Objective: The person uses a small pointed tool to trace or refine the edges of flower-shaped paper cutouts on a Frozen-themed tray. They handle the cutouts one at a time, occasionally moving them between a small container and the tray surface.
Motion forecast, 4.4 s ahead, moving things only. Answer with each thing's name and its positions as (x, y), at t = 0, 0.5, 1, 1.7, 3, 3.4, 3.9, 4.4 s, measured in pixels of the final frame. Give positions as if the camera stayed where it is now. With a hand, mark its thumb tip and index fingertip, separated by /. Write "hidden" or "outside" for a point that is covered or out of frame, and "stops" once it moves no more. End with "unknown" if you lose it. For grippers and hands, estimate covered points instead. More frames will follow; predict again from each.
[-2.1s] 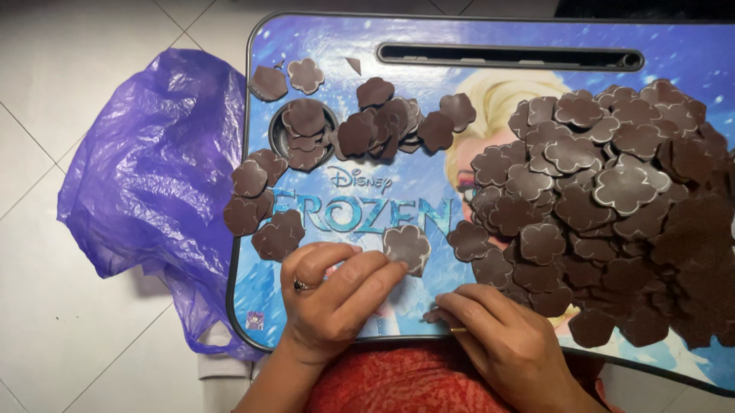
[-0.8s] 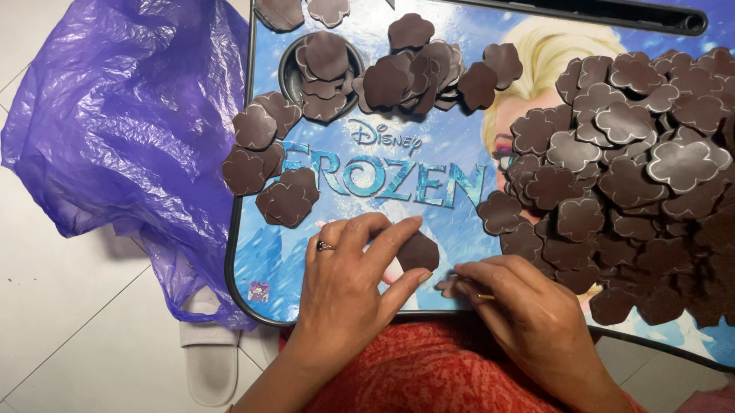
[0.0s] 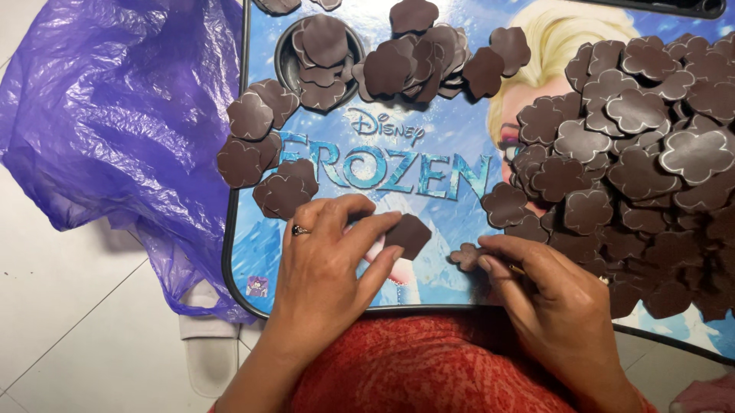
dark brown cutout piece: (408, 236) (433, 250) (436, 248) stops
small tan flower template: (465, 257) (445, 254) (448, 255) (439, 254) stops
thin pointed tracing tool: (514, 270) (492, 249) (491, 246) (475, 248) (477, 281) stops
left hand: (398, 255)/(391, 221) (418, 276)/(410, 251) (419, 270)/(407, 262) (415, 263)/(410, 243) (422, 265)/(421, 243) (427, 277)/(421, 247) (418, 275)/(421, 245) (426, 270)/(418, 243)
right hand: (486, 264)/(490, 238) (465, 250)/(457, 227) (459, 247)/(457, 229) (448, 248)/(453, 232) (459, 276)/(462, 244) stops

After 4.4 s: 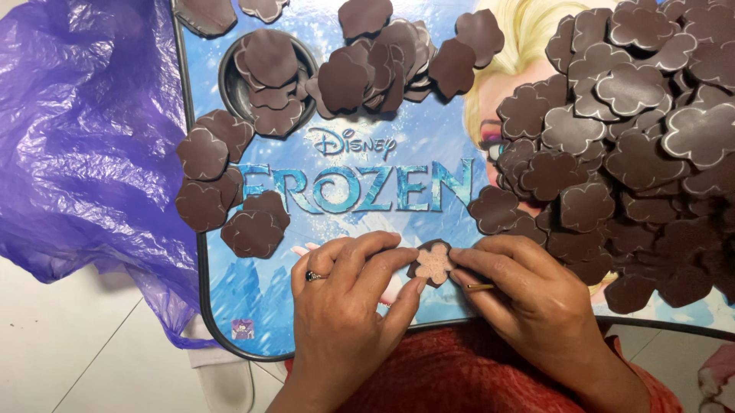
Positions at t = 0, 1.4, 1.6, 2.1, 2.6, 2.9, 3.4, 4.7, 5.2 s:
dark brown cutout piece: (431, 259) (431, 264) (431, 265) (429, 265) (428, 264) (428, 264) (434, 261) (447, 253) (446, 253)
small tan flower template: (434, 264) (433, 267) (433, 267) (431, 267) (431, 266) (431, 266) (436, 261) (452, 251) (450, 252)
thin pointed tracing tool: (479, 287) (484, 294) (483, 294) (481, 294) (484, 293) (487, 293) (503, 277) (479, 302) (482, 286)
left hand: (419, 283)/(407, 257) (417, 287)/(410, 260) (417, 288)/(409, 259) (415, 288)/(407, 261) (416, 286)/(405, 259) (418, 286)/(403, 259) (416, 294)/(438, 262) (446, 312)/(443, 272) (448, 310)/(443, 265)
right hand: (460, 283)/(460, 250) (455, 280)/(465, 264) (456, 281)/(465, 265) (457, 282)/(457, 261) (457, 280)/(459, 260) (459, 279)/(458, 258) (478, 280)/(476, 260) (451, 292)/(452, 283) (451, 273)/(452, 266)

